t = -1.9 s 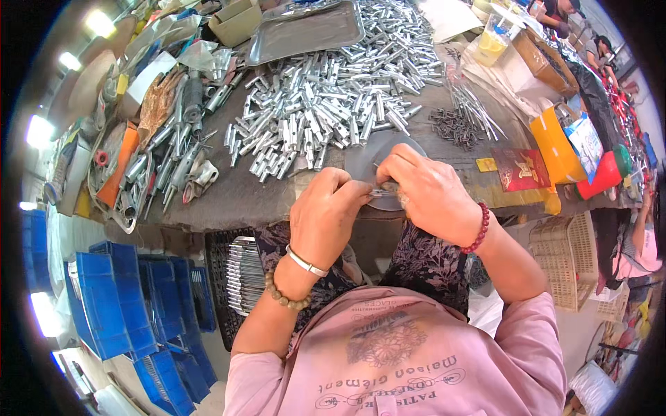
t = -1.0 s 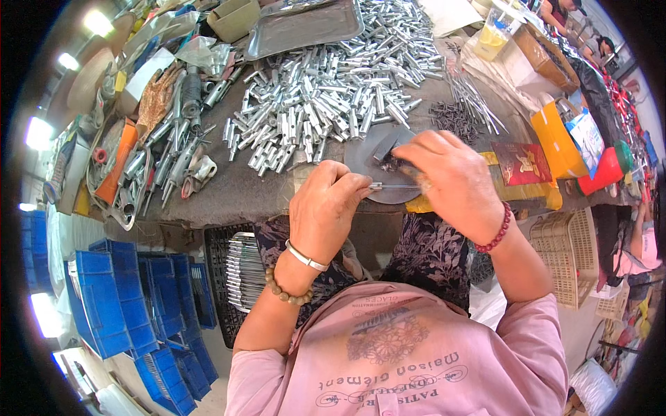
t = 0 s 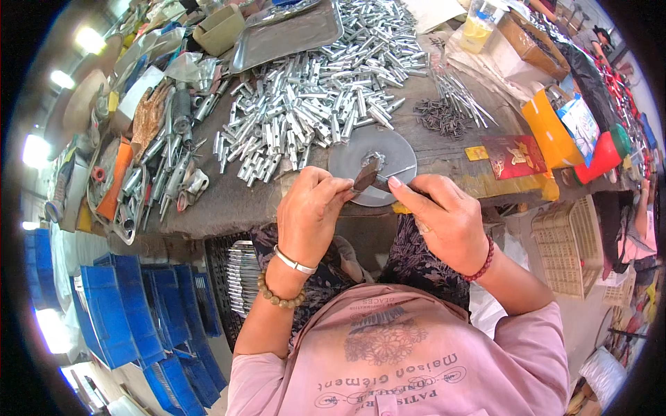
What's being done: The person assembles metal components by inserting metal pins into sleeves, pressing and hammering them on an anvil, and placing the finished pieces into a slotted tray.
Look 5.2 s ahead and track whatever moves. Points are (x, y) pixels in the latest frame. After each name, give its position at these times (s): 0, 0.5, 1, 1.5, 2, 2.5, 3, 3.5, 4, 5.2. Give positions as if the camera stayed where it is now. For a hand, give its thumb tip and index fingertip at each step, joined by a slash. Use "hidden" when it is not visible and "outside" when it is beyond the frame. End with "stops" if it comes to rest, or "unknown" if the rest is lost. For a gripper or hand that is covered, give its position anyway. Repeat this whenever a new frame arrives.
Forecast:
dark hammer: (387, 185) (385, 184) (402, 161) stops
silver sleeve with thin rod attached: (360, 186) (356, 190) (366, 193) (365, 204) (280, 245) (248, 305) (255, 310) hidden hidden hidden
left hand: (347, 196)/(347, 184) (345, 193)/(347, 183) (345, 197)/(347, 183) (348, 213)/(327, 181) (284, 249)/(261, 233) (246, 301)/(237, 303) (224, 301)/(219, 303) (227, 216)/(216, 203) (241, 196)/(229, 180) (350, 195)/(350, 184)
right hand: (424, 207)/(401, 182) (422, 207)/(397, 180) (410, 208)/(405, 200) (385, 256)/(377, 239) (381, 261)/(359, 235) (376, 265)/(354, 247) (379, 266)/(355, 250) (373, 272)/(351, 254) (389, 271)/(372, 249) (409, 190)/(405, 183)

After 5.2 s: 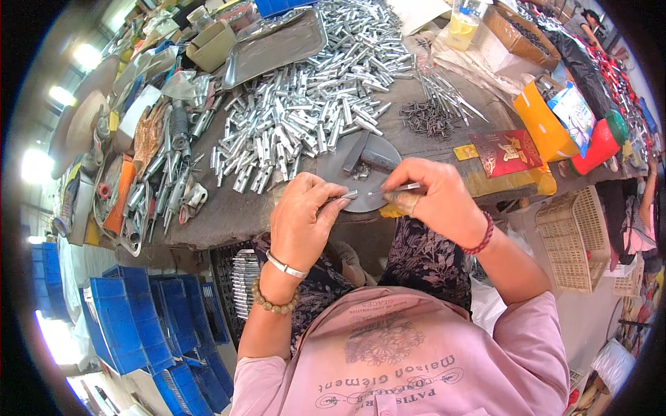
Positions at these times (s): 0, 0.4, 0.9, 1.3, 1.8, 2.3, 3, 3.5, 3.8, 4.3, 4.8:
dark hammer: (383, 162) (383, 162) (383, 162) (383, 162) (383, 162) (383, 162) (383, 162) (388, 162) (390, 175) (385, 164) (393, 165)
thin metal rod: (404, 188) (371, 198) (366, 194) (373, 192) (374, 191) hidden hidden (376, 191) (375, 191) (375, 190) (372, 221)
left hand: (340, 202)/(339, 191) (334, 205)/(334, 193) (336, 204)/(337, 192) (332, 205)/(333, 194) (330, 204)/(333, 193) (334, 203)/(335, 194) (340, 204)/(337, 195) (339, 205)/(338, 192) (338, 204)/(339, 192) (338, 204)/(338, 190) (335, 215)/(315, 179)
right hand: (397, 194)/(392, 188) (393, 201)/(389, 198) (388, 194)/(383, 194) (413, 172)/(406, 159) (465, 130)/(458, 123) (362, 182)/(339, 168) (356, 198)/(334, 185) (413, 181)/(395, 153) (421, 201)/(392, 174) (408, 182)/(385, 159) (383, 249)/(377, 230)

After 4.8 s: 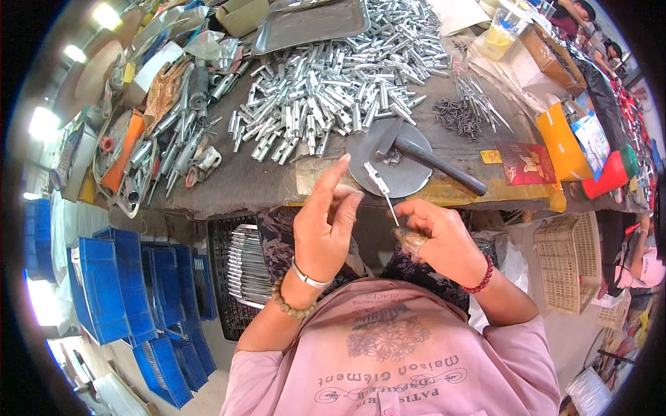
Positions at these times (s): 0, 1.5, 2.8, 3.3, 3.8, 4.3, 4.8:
silver metal sleeve: (376, 178) (240, 290) hidden hidden hidden hidden hidden
thin metal rod: (392, 210) (260, 293) hidden hidden hidden hidden hidden
silver metal sleeve: hidden hidden (273, 164) (363, 179) (370, 178) (368, 182) (364, 183)
thin metal rod: hidden hidden hidden hidden (410, 177) (396, 185) (384, 181)
left hand: (358, 197)/(344, 157) (245, 287)/(234, 287) (268, 177)/(261, 154) (350, 191)/(359, 172) (359, 184)/(359, 175) (356, 187)/(357, 178) (355, 190)/(357, 179)
right hand: (399, 239)/(396, 219) (382, 255)/(365, 240) (478, 166)/(473, 148) (493, 123)/(493, 112) (442, 188)/(432, 172) (421, 197)/(417, 187) (413, 192)/(402, 180)

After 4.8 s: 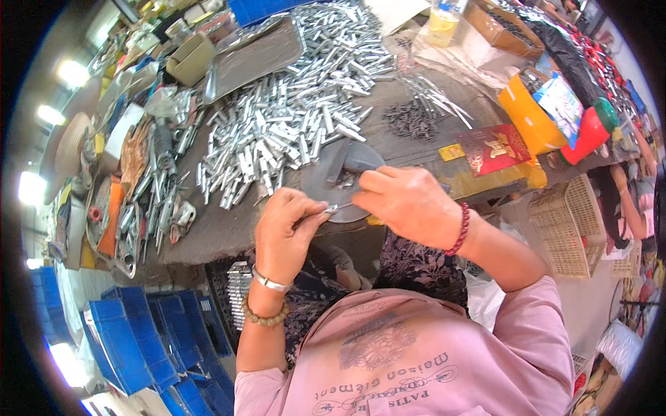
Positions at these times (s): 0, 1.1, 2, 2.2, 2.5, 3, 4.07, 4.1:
thin metal rod: (347, 205) (363, 203) hidden hidden hidden hidden (364, 201) (366, 201)
right hand: (378, 208)/(363, 200) (435, 149)/(422, 141) (328, 216)/(321, 201) (332, 215)/(324, 203) (330, 211)/(323, 198) (362, 198)/(350, 192) (397, 185)/(376, 160) (400, 186)/(378, 160)

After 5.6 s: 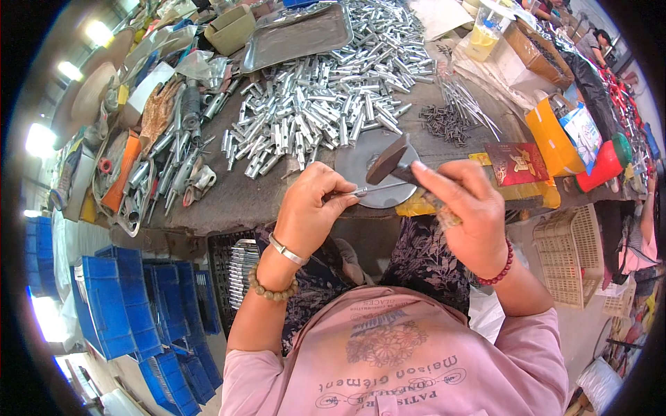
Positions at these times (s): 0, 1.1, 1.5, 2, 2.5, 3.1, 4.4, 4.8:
silver metal sleeve: (358, 192) (360, 193) (352, 205) (242, 276) (239, 266) hidden hidden hidden
thin metal rod: (387, 186) (381, 222) (371, 239) hidden hidden hidden hidden hidden
silver metal sleeve: hidden hidden hidden hidden hidden hidden (270, 167) (254, 163)
left hand: (351, 200)/(349, 190) (348, 214)/(334, 179) (361, 222)/(331, 188) (257, 274)/(242, 271) (245, 266)/(232, 266) (244, 255)/(233, 254) (275, 172)/(264, 166) (251, 172)/(249, 170)
right hand: (439, 198)/(413, 171) (391, 248)/(388, 235) (380, 266)/(372, 248) (417, 193)/(408, 172) (417, 198)/(409, 177) (415, 200)/(405, 180) (412, 227)/(403, 208) (491, 142)/(489, 129)

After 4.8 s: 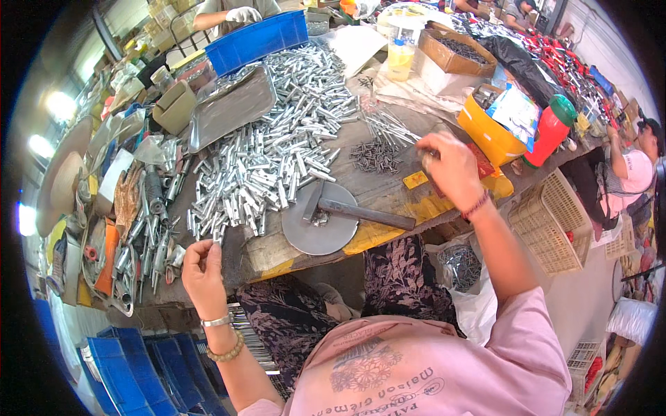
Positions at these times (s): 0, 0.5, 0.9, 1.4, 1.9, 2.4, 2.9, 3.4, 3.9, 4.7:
silver metal sleeve: (216, 238) (295, 242) (301, 239) (306, 237) (308, 239) (307, 242) (308, 242) (313, 240) stops
thin metal rod: hidden hidden (339, 228) (325, 233) (324, 234) (336, 233) (336, 232) (340, 230) (336, 231) (327, 235)
left hand: (216, 247)/(214, 245) (301, 248)/(296, 237) (301, 246)/(296, 238) (300, 243)/(297, 236) (301, 244)/(300, 237) (303, 248)/(301, 240) stops
right hand: (424, 159)/(418, 147) (425, 147)/(424, 139) (364, 231)/(355, 222) (350, 236)/(346, 233) (347, 235)/(343, 233) (377, 204)/(369, 194) (403, 176)/(404, 170) (411, 172)/(406, 164) (348, 219)/(335, 214) (332, 230)/(319, 228)

